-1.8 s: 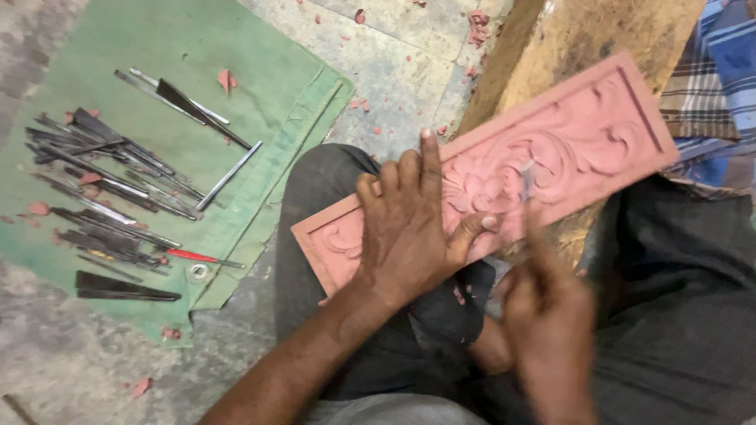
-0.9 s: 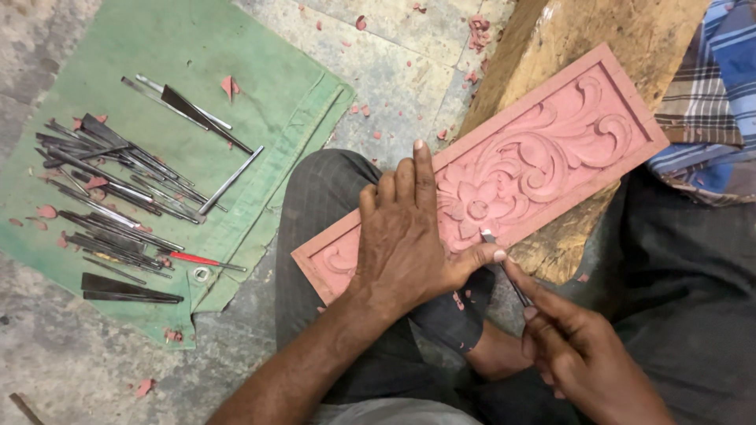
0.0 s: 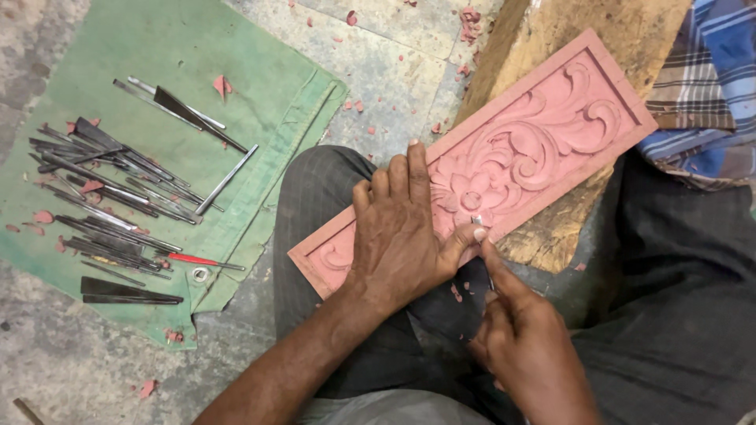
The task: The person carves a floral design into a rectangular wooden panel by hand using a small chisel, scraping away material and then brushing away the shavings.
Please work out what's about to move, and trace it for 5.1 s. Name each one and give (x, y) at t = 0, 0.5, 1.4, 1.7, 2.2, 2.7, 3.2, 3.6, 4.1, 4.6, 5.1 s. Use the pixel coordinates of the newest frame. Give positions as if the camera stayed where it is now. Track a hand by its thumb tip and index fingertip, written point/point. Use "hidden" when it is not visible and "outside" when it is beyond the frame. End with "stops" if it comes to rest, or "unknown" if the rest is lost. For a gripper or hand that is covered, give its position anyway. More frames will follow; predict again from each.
pink carved wooden panel: (472, 175) (469, 179) (465, 178) (466, 178) (464, 180) (460, 177) (463, 192) stops
small metal chisel: (487, 257) (494, 254) (500, 238) (497, 250) (496, 247) (508, 191) (517, 263) (491, 268) (487, 251) (494, 259) (485, 249)
left hand: (483, 231)/(411, 142) (489, 248)/(407, 140) (487, 230)/(403, 141) (494, 251)/(407, 138) (491, 246)/(407, 144) (490, 239)/(402, 142) (469, 220)/(420, 134) (484, 271)/(419, 139) (484, 251)/(423, 142) (486, 261)/(417, 133) (484, 248)/(422, 137)
right hand: (491, 308)/(484, 248) (504, 313)/(497, 251) (529, 307)/(504, 237) (518, 313)/(504, 248) (520, 319)/(498, 248) (530, 252)/(512, 192) (538, 339)/(524, 265) (509, 324)/(499, 271) (506, 329)/(492, 253) (515, 323)/(502, 265) (490, 315)/(492, 251)

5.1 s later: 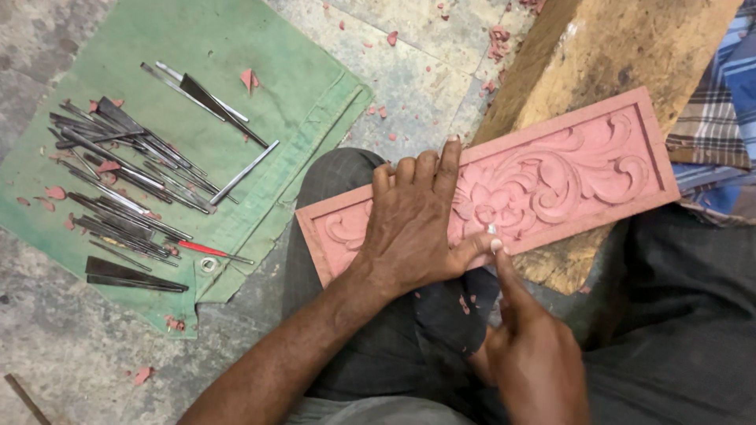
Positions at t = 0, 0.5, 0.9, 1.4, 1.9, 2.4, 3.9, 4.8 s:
small metal chisel: (497, 253) (502, 275) (498, 277) (549, 260) (506, 269) (504, 268) (504, 265) (502, 244)
left hand: (498, 249)/(447, 138) (497, 259)/(442, 136) (495, 255)/(450, 138) (504, 269)/(444, 142) (500, 269)/(443, 139) (497, 266)/(445, 144) (503, 266)/(440, 143) (501, 240)/(440, 138)
right hand: (498, 318)/(504, 255) (517, 324)/(504, 269) (501, 320)/(494, 264) (543, 316)/(555, 255) (517, 347)/(510, 275) (515, 346)/(508, 275) (507, 343)/(506, 270) (530, 312)/(510, 246)

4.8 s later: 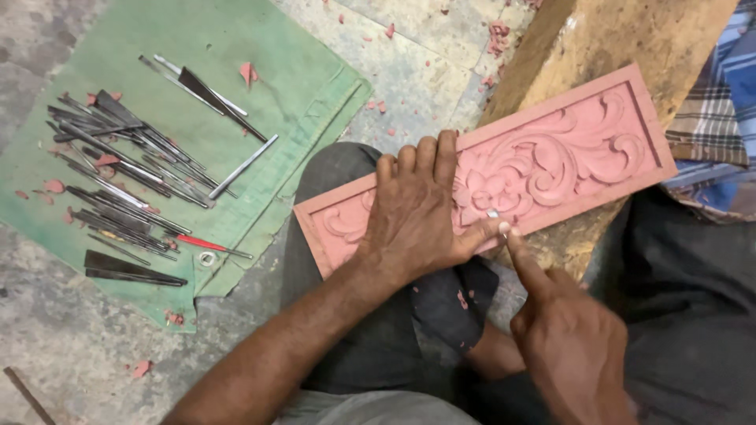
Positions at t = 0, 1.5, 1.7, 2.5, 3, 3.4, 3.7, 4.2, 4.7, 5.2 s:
small metal chisel: (504, 235) (504, 227) (509, 234) (522, 213) (509, 246) (509, 239) (504, 230) (510, 249) (498, 231) (506, 240)
right hand: (533, 303)/(513, 237) (537, 286)/(509, 231) (528, 303)/(514, 237) (557, 280)/(535, 215) (536, 315)/(514, 250) (531, 302)/(510, 241) (538, 297)/(520, 225) (532, 302)/(516, 248) (511, 289)/(498, 229) (540, 306)/(515, 244)

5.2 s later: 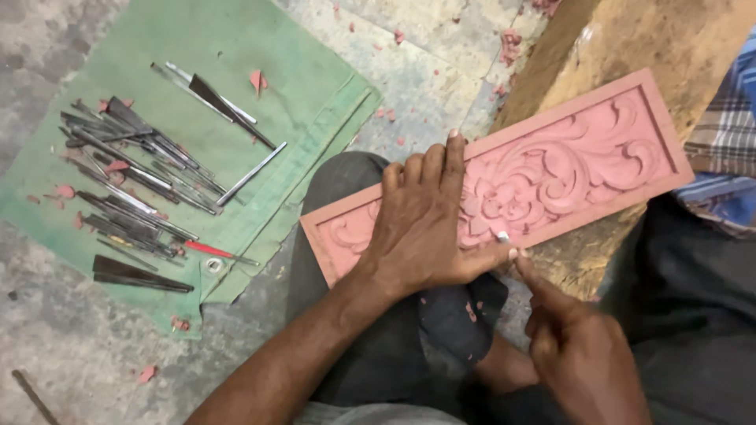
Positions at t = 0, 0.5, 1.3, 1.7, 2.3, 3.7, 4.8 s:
small metal chisel: (515, 257) (512, 258) (507, 243) (510, 260) (509, 264) (512, 258) (509, 256)
left hand: (508, 262)/(448, 136) (506, 263)/(447, 138) (494, 245)/(444, 136) (501, 257)/(448, 140) (498, 256)/(447, 140) (505, 270)/(449, 138) (498, 257)/(447, 136)
right hand: (550, 326)/(525, 261) (554, 327)/(519, 261) (527, 308)/(516, 241) (527, 318)/(518, 264) (538, 333)/(519, 266) (532, 325)/(517, 261) (531, 329)/(513, 260)

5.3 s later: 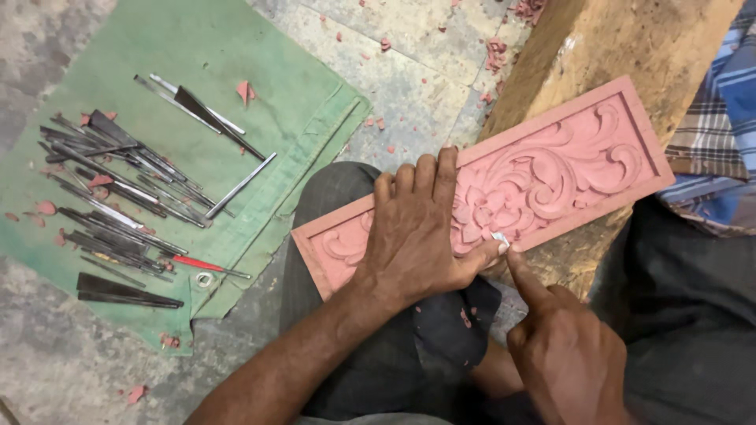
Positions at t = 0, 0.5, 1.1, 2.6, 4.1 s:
small metal chisel: (508, 251) (529, 244) (509, 247) (517, 255) (497, 244)
left hand: (497, 250)/(445, 146) (497, 262)/(441, 148) (498, 250)/(449, 149) (505, 260)/(444, 142) (479, 236)/(440, 144)
right hand: (527, 320)/(512, 254) (549, 333)/(537, 247) (532, 306)/(512, 250) (544, 315)/(525, 265) (524, 306)/(502, 243)

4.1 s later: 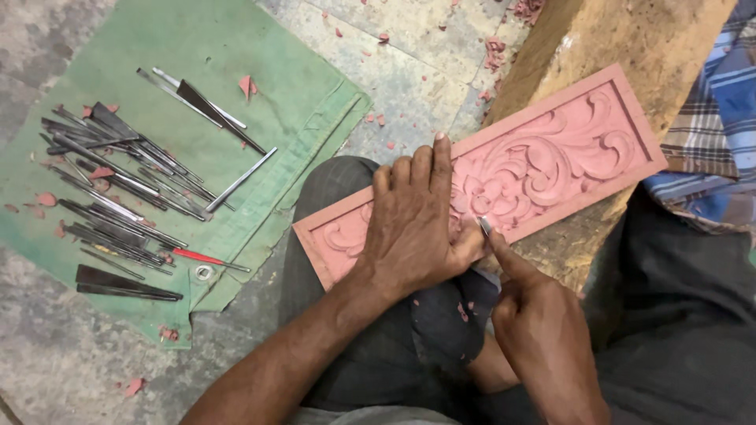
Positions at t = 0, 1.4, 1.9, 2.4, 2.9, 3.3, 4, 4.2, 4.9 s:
small metal chisel: (490, 236) (497, 244) (516, 230) (496, 245) (491, 238) (499, 250) (514, 239) (498, 251) (518, 233)
left hand: (473, 227)/(435, 136) (488, 245)/(432, 140) (475, 237)/(435, 137) (486, 243)/(433, 141) (479, 241)/(433, 141) (485, 252)/(433, 147) (484, 255)/(432, 144) (484, 251)/(432, 144) (487, 242)/(432, 146)
right hand: (516, 297)/(495, 235) (525, 306)/(503, 246) (530, 305)/(521, 231) (519, 306)/(499, 245) (505, 302)/(493, 237) (520, 315)/(502, 253) (532, 322)/(520, 247) (521, 306)/(500, 256) (533, 314)/(526, 238)

